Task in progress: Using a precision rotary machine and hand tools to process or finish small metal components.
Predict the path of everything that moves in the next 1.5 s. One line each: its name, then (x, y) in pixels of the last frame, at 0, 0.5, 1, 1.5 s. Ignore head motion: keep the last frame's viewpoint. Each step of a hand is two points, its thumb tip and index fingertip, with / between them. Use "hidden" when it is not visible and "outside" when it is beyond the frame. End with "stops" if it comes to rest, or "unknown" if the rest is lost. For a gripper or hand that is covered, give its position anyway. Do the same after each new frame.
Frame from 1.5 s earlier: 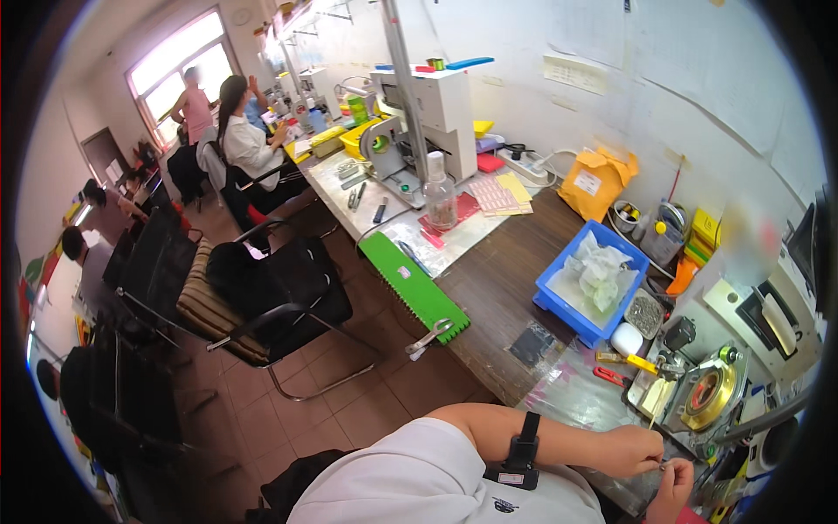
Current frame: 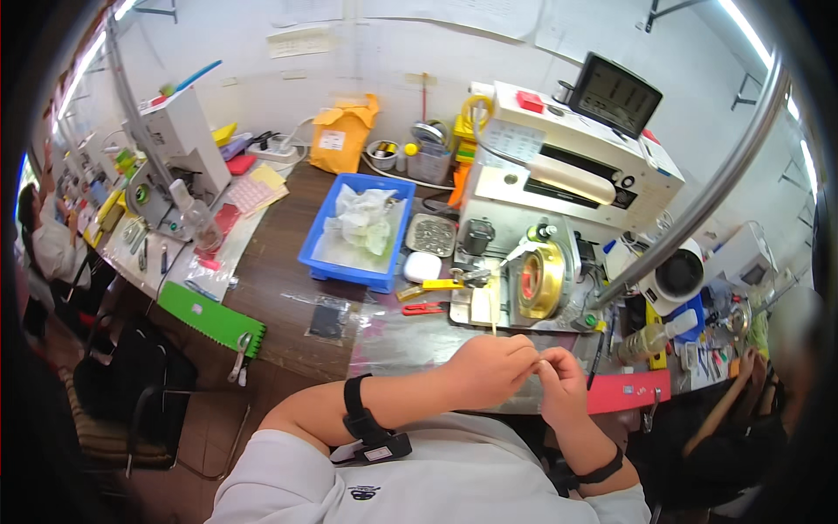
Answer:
small metal component: (540, 359) (506, 267) (497, 273) (513, 268)
left hand: (529, 370)/(531, 362) (512, 280)/(505, 271) (481, 298)/(482, 293) (502, 302)/(507, 296)
right hand: (538, 363)/(538, 363) (559, 365)/(559, 363) (549, 374)/(549, 374) (548, 380)/(549, 379)

